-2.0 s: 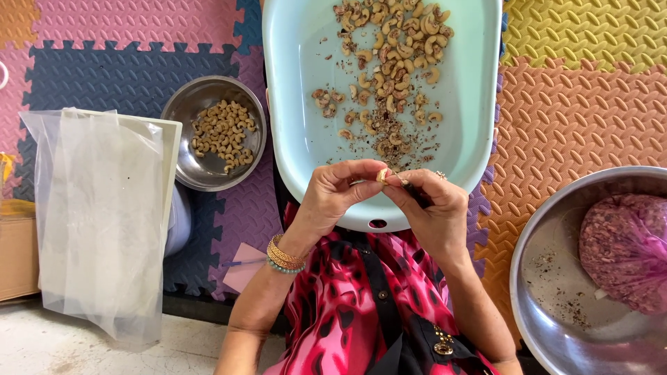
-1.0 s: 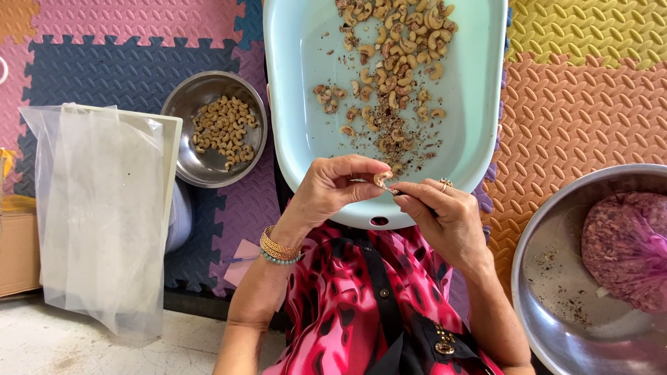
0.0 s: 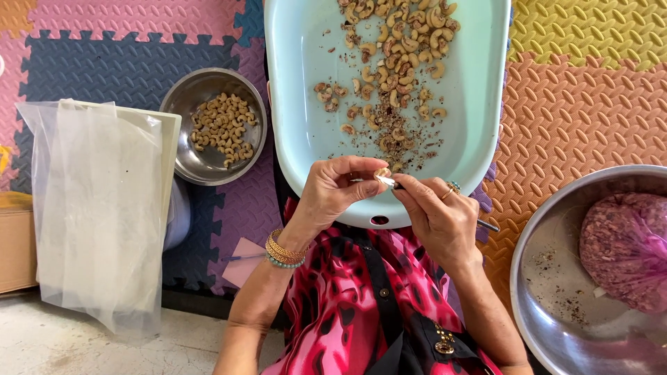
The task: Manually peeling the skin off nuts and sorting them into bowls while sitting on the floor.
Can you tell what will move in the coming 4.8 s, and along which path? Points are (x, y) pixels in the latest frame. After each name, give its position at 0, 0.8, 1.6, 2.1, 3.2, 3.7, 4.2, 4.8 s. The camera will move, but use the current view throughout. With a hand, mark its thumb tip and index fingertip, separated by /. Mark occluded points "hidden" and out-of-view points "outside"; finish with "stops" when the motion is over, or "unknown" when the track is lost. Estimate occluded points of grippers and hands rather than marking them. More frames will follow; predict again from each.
small peeling knife: (398, 185) (416, 166) (413, 162) (413, 163) (421, 170) (411, 170) (423, 168) (416, 170)
cashew nut: (381, 174) (216, 123) hidden hidden hidden hidden hidden hidden
cashew nut: hidden hidden hidden hidden hidden hidden (388, 174) (379, 163)
left hand: (383, 186)/(381, 162) (221, 127)/(216, 120) (293, 198)/(293, 186) (338, 237)/(341, 232) (396, 165)/(409, 146) (390, 167)/(395, 144) (388, 189)/(401, 158) (384, 184)/(389, 149)
right hand: (402, 188)/(397, 178) (417, 170)/(416, 165) (410, 168)/(410, 161) (414, 168)/(414, 160) (403, 161)/(403, 148) (403, 171)/(396, 157) (400, 167)/(400, 163) (414, 171)/(404, 164)

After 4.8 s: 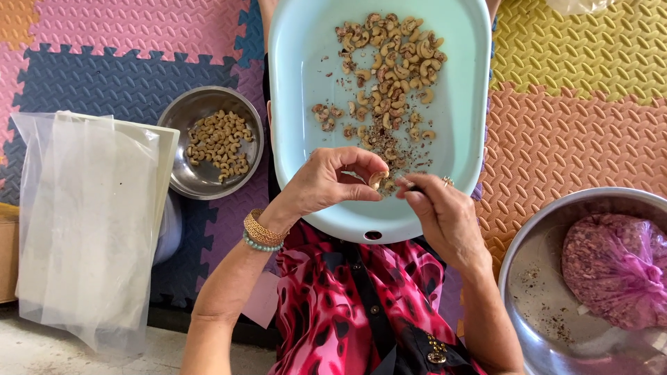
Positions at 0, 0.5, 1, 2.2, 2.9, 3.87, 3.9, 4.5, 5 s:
small peeling knife: (411, 187) (396, 195) (395, 193) (395, 184) (392, 192) (391, 193) (392, 192) (391, 185) (393, 182)
right hand: (409, 188)/(400, 182) (398, 198)/(394, 188) (397, 198)/(391, 188) (398, 187)/(396, 175) (395, 195)/(389, 186) (393, 195)/(387, 186) (393, 195)/(387, 186) (396, 187)/(393, 177) (398, 188)/(393, 175)

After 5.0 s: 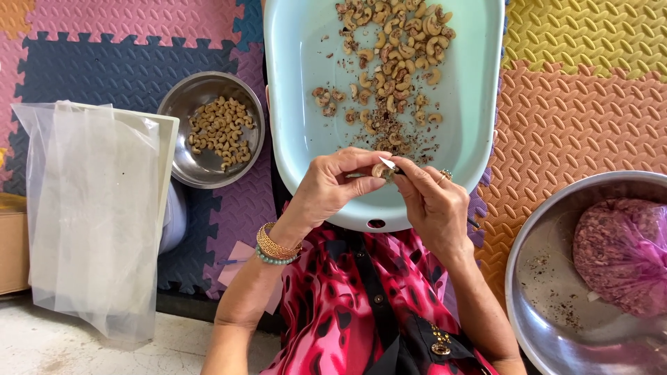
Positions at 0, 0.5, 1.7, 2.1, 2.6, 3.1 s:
right hand: (401, 175)/(396, 162) (405, 178)/(399, 162) (400, 179)/(393, 166) (404, 170)/(401, 156) (393, 169)/(390, 156) (384, 176)/(387, 154)

